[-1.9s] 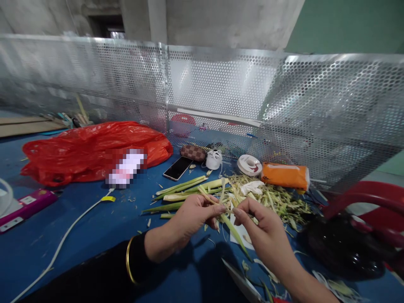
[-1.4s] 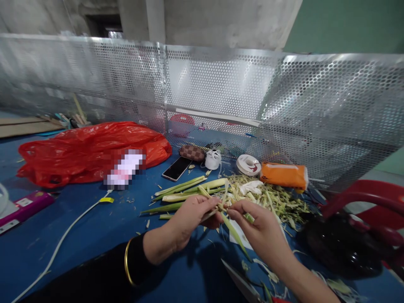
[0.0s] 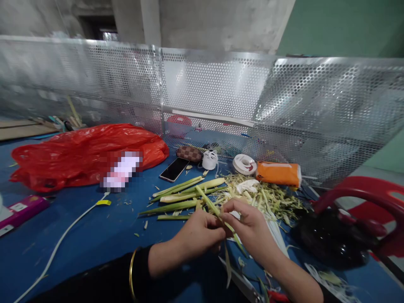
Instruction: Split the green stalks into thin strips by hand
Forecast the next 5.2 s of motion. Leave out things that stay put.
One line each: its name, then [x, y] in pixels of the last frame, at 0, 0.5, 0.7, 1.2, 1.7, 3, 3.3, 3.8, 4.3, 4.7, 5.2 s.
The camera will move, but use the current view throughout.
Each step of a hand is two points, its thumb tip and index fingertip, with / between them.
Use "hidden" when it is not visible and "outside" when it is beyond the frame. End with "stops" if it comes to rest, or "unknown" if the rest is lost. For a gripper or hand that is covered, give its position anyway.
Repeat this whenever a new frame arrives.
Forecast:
pale green split stalk piece: [224, 223] [226, 216] [215, 208] [223, 219] [221, 222] [226, 220] [221, 209] [216, 201] [217, 203] [218, 205] [222, 206]
left hand: [229, 233]/[222, 246] [228, 211]/[227, 228] [218, 198]/[220, 215] [230, 217]/[227, 228] [231, 233]/[224, 246] [231, 221]/[230, 230] [226, 208]/[225, 214] [220, 198]/[223, 205] [224, 207]/[223, 201] [226, 210]/[224, 203] [225, 208]/[226, 210]
right hand: [223, 212]/[224, 220] [236, 192]/[231, 191] [240, 186]/[234, 191] [221, 208]/[224, 219] [223, 213]/[220, 214] [225, 205]/[230, 219] [225, 205]/[226, 217] [231, 211]/[227, 210] [212, 215]/[213, 230] [215, 221]/[216, 234] [240, 203]/[239, 207]

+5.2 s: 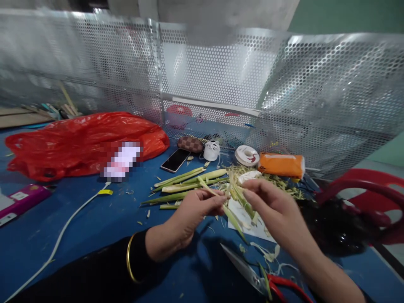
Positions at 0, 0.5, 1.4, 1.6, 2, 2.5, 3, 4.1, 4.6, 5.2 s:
pale green split stalk piece: [225, 196] [233, 218] [247, 281] [246, 278] [238, 243] [240, 247] [236, 248] [237, 258] [231, 245] [233, 243]
left hand: [229, 199]/[229, 201] [238, 219]/[234, 225] [253, 277]/[248, 291] [252, 280]/[249, 285] [241, 247]/[239, 238] [244, 246]/[240, 247] [244, 252]/[242, 254] [242, 260]/[238, 274] [235, 254]/[243, 260] [238, 245]/[242, 243]
right hand: [244, 194]/[243, 197] [242, 199]/[239, 204] [240, 247]/[241, 254] [244, 243]/[241, 240] [246, 238]/[241, 236] [247, 244]/[241, 238] [246, 243]/[243, 232] [247, 252]/[246, 260] [241, 256]/[235, 259] [236, 258]/[228, 255]

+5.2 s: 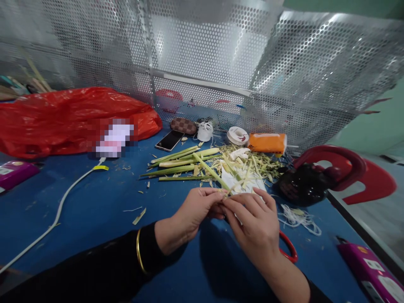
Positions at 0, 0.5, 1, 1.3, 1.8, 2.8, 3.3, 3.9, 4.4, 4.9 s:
left hand: [230, 196]/[232, 196] [232, 200]/[233, 196] [230, 200]/[234, 197] [232, 202]/[235, 198] [231, 198]/[232, 196] [227, 206]/[233, 210] [233, 205]/[235, 203] [227, 195]/[224, 193] [227, 202]/[223, 197] [227, 202]/[225, 199]
right hand: [228, 204]/[222, 203] [221, 211]/[212, 207] [222, 207]/[217, 207] [221, 212]/[212, 211] [232, 195]/[233, 203] [235, 198]/[228, 204] [230, 197]/[235, 209] [233, 197]/[231, 197] [235, 193]/[233, 197] [230, 196]/[230, 197]

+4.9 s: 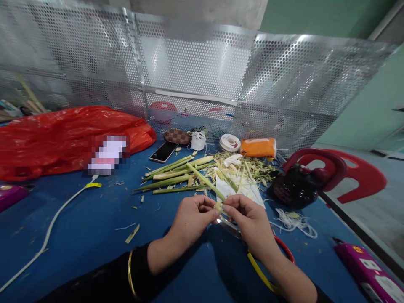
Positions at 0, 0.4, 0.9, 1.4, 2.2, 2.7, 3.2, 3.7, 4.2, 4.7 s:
pale green split stalk piece: [219, 206] [221, 208] [223, 219] [229, 230] [231, 243] [225, 219] [215, 200] [218, 201] stops
left hand: [221, 212]/[219, 209] [222, 215]/[223, 212] [218, 221]/[224, 228] [229, 239]/[231, 244] [239, 243]/[232, 249] [234, 221]/[228, 227] [225, 206]/[218, 202] [225, 205]/[222, 202] [221, 200]/[218, 193] [224, 205]/[220, 197]
right hand: [224, 205]/[224, 206] [223, 205]/[225, 204] [221, 207]/[224, 214] [227, 202]/[229, 211] [224, 205]/[226, 213] [225, 201]/[229, 209] [212, 217]/[213, 230] [215, 214]/[214, 227] [216, 224]/[219, 236] [226, 202]/[225, 210]

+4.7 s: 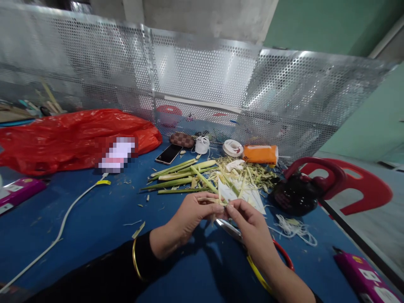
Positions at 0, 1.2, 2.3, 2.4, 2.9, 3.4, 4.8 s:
pale green split stalk piece: [221, 204] [226, 218] [220, 206] [221, 208] [224, 223] [225, 214] [220, 210]
left hand: [226, 207]/[222, 199] [232, 219]/[231, 223] [226, 206]/[223, 208] [229, 212]/[226, 214] [233, 228]/[231, 240] [230, 211]/[229, 220] [227, 206]/[225, 209]
right hand: [228, 204]/[227, 212] [230, 204]/[229, 214] [233, 203]/[232, 211] [235, 203]/[231, 203] [225, 212]/[226, 219] [241, 198]/[235, 194] [230, 205]/[229, 213]

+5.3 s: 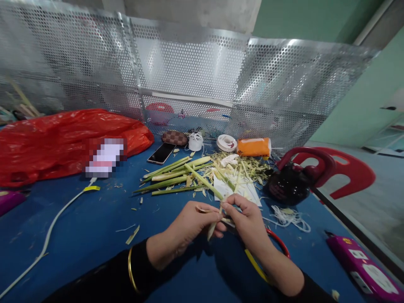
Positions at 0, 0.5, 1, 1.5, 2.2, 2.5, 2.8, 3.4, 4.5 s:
pale green split stalk piece: [219, 215] [214, 199] [214, 201] [213, 201] [216, 204] [218, 206] [218, 205] [221, 215] [221, 215]
left hand: [226, 214]/[226, 217] [221, 203]/[219, 195] [221, 203]/[220, 196] [220, 203]/[220, 196] [225, 208]/[221, 205] [225, 207]/[224, 211] [224, 207]/[223, 209] [229, 215]/[225, 221] [225, 223]/[229, 229]
right hand: [226, 201]/[226, 209] [211, 215]/[210, 221] [213, 214]/[216, 226] [213, 215]/[218, 229] [220, 204]/[223, 212] [225, 205]/[227, 215] [225, 202]/[226, 212] [223, 204]/[227, 213] [222, 209]/[222, 215]

